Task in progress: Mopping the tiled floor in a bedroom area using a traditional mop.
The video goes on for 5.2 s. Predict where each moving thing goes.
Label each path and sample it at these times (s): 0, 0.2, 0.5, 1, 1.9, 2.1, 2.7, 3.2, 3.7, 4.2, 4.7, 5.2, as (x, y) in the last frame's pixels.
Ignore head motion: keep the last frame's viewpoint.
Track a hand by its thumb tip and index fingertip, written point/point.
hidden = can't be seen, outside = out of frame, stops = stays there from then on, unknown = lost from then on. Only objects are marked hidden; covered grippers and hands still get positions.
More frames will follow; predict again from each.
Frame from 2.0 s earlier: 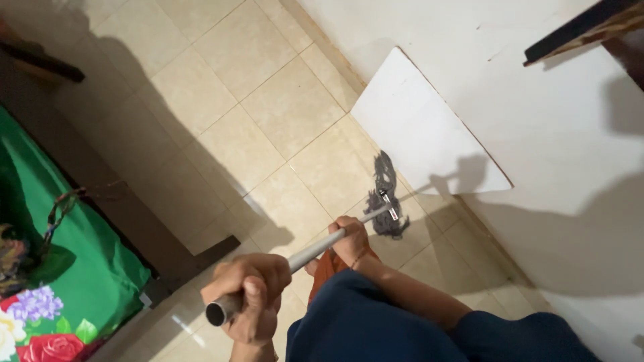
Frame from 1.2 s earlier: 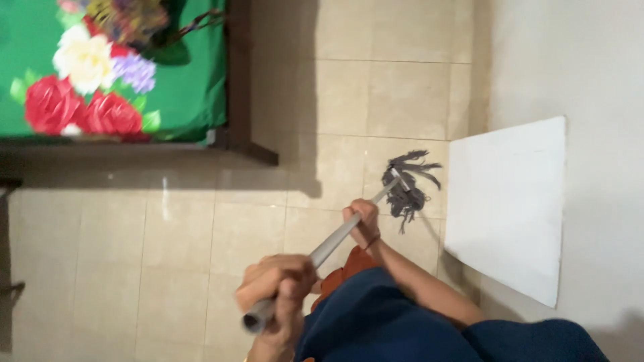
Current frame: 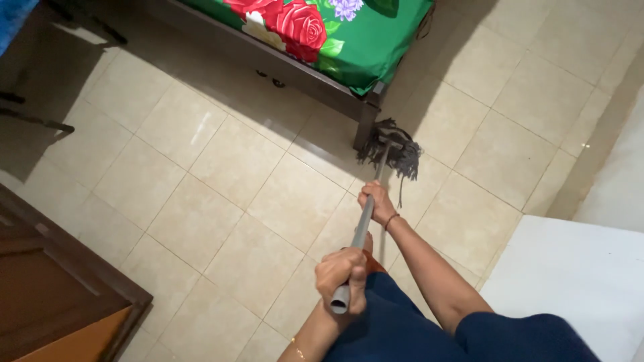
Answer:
string mop with gray handle: (367, 208) (361, 207) (373, 197) (399, 178) (383, 159) (378, 169) (381, 166) (278, 197) (253, 191) (270, 163) (287, 125) (283, 111)
left hand: (358, 259)/(350, 276) (356, 245)/(351, 263) (384, 239)/(372, 254) (414, 245)/(389, 257) (391, 174)/(375, 198) (396, 186)/(377, 210) (386, 190)/(374, 206) (212, 232)/(211, 259) (173, 237)/(172, 256) (203, 196)/(199, 215) (226, 134)/(231, 145) (223, 113)/(225, 126)
right hand: (359, 192)/(364, 198) (354, 197)/(361, 202) (362, 191)/(369, 195) (384, 177)/(391, 180) (371, 162)/(377, 166) (367, 172)/(373, 176) (374, 166)/(379, 170) (289, 195)/(297, 200) (275, 187)/(279, 190) (287, 167)/(291, 169) (299, 139)/(305, 140) (296, 130)/(302, 131)

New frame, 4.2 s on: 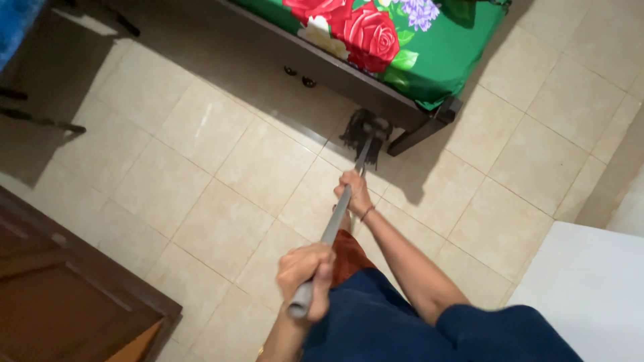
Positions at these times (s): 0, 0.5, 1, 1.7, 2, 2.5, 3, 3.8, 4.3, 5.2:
string mop with gray handle: (345, 197) (360, 156) (357, 141) (345, 168) (347, 170) (346, 173) (346, 172) (338, 207) (292, 201) (258, 95)
left hand: (330, 261)/(318, 277) (339, 186)/(341, 195) (344, 166)/(340, 177) (333, 195)/(322, 211) (324, 199)/(324, 209) (327, 217)/(314, 230) (325, 215)/(317, 228) (309, 259)/(297, 270) (264, 271)/(249, 282) (203, 100)/(197, 112)
right hand: (339, 190)/(344, 193) (350, 160)/(357, 162) (348, 151)/(355, 153) (338, 170)/(346, 173) (343, 171)/(349, 174) (342, 172)/(346, 173) (342, 171)/(346, 173) (336, 198)/(343, 204) (298, 193)/(307, 195) (272, 117)/(277, 114)

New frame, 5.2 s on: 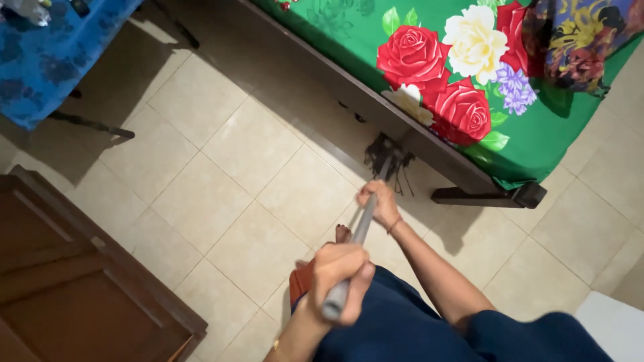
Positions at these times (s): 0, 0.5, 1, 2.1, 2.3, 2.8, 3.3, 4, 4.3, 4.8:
string mop with gray handle: (370, 204) (339, 189) (337, 191) (365, 185) (354, 198) (316, 176) (272, 171) (226, 174) (182, 165) (183, 81)
left hand: (367, 267)/(357, 276) (324, 222)/(316, 231) (315, 213)/(307, 226) (348, 209)/(339, 220) (341, 230)/(323, 241) (290, 205)/(290, 219) (231, 189)/(227, 209) (166, 207)/(160, 225) (108, 192)/(94, 214) (135, 86)/(126, 102)
right hand: (357, 198)/(362, 195) (334, 175)/(346, 184) (339, 177)/(347, 187) (361, 181)/(367, 185) (349, 191)/(357, 197) (318, 172)/(328, 175) (284, 169)/(296, 171) (252, 170)/(261, 173) (217, 166)/(225, 168) (214, 96)/(219, 97)

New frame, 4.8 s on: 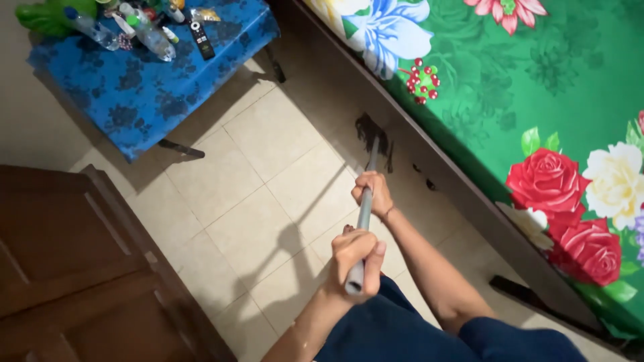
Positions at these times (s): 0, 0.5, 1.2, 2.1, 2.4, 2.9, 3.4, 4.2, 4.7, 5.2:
string mop with gray handle: (366, 198) (364, 160) (294, 134) (210, 134) (196, 161) (240, 133) (283, 137) (241, 129) (270, 154) (265, 150)
left hand: (378, 246)/(365, 260) (363, 182)/(357, 196) (259, 144)/(257, 159) (149, 146)/(155, 161) (127, 183)/(114, 197) (188, 148)/(180, 165) (238, 145)/(229, 161) (190, 134)/(183, 155) (219, 152)/(212, 168) (213, 158)/(219, 176)
right hand: (359, 190)/(365, 193) (357, 160)/(364, 163) (302, 139)/(310, 142) (234, 139)/(242, 142) (225, 162)/(233, 166) (262, 140)/(270, 143) (299, 147)/(308, 150) (260, 134)/(275, 141) (285, 152)/(296, 161) (276, 154)/(287, 156)

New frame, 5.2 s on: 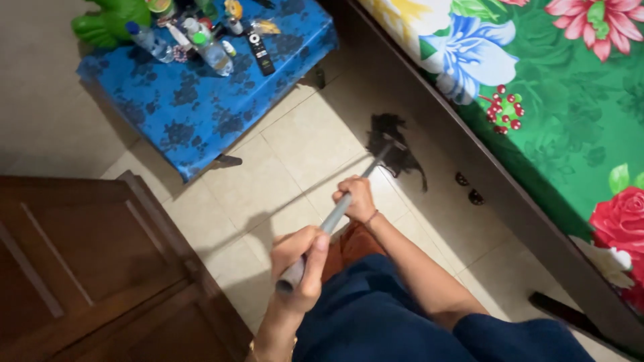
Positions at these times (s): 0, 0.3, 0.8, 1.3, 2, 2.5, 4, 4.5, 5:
string mop with gray handle: (343, 203) (327, 193) (341, 196) (353, 167) (427, 117) (402, 116) (448, 131) (434, 142) (408, 193)
left hand: (324, 234)/(325, 250) (329, 233)/(330, 243) (371, 264)/(347, 264) (386, 208)/(369, 219) (473, 150)/(483, 122) (423, 115)/(407, 114) (470, 137)/(464, 132) (439, 183)/(437, 167) (435, 200)/(433, 188)
right hand: (336, 193)/(348, 197) (321, 186)/(329, 186) (345, 179)/(335, 181) (350, 156)/(349, 159) (434, 145)/(427, 132) (402, 127)/(397, 118) (466, 153)/(457, 153) (433, 136)/(437, 149) (440, 226)/(433, 224)

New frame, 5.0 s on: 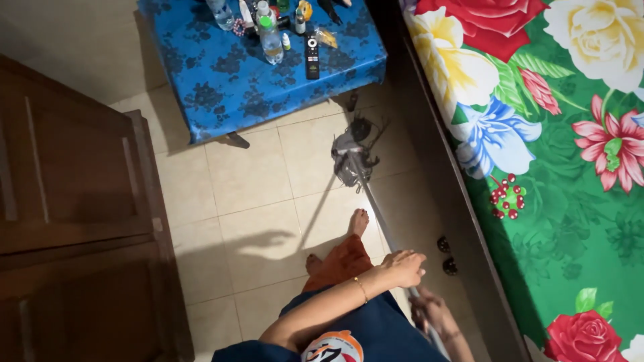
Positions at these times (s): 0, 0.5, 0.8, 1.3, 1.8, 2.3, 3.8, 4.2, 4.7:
string mop with gray handle: (395, 251) (380, 239) (381, 207) (329, 201) (325, 211) (324, 189) (339, 174) (355, 169) (340, 171)
left hand: (421, 272)/(422, 258) (384, 252)/(385, 232) (385, 268)/(396, 232) (344, 250)/(329, 254) (343, 273)/(320, 275) (344, 223)/(321, 232) (362, 209)/(341, 217) (386, 207)/(368, 213) (359, 198)/(344, 205)
right hand: (416, 294)/(410, 290) (396, 270)/(388, 256) (375, 195)/(370, 198) (329, 184)/(336, 172) (319, 215)/(325, 211) (320, 193)/(330, 195) (335, 183)/(343, 181) (348, 172)/(356, 172) (338, 169)/(343, 172)

